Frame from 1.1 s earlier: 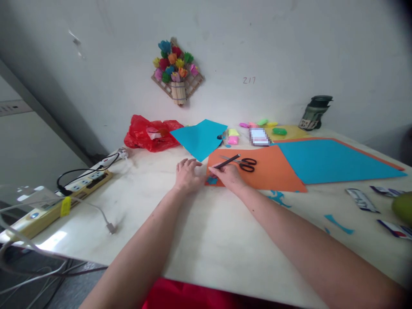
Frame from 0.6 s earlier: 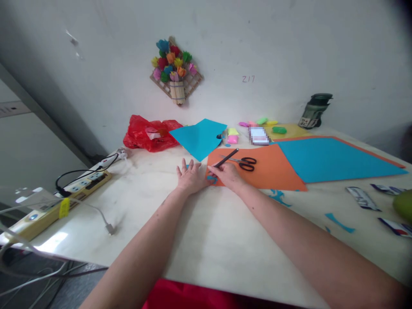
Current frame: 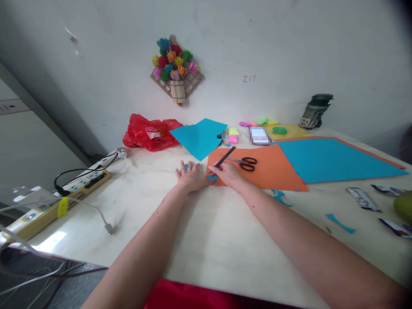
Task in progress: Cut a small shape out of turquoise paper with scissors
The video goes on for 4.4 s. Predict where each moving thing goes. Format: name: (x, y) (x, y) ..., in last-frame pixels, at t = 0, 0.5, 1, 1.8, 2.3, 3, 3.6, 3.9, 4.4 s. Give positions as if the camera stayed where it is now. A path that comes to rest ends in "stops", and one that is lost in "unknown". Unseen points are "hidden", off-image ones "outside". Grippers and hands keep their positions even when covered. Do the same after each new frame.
black pen: (224, 158) (223, 156) (217, 155) (214, 153) stops

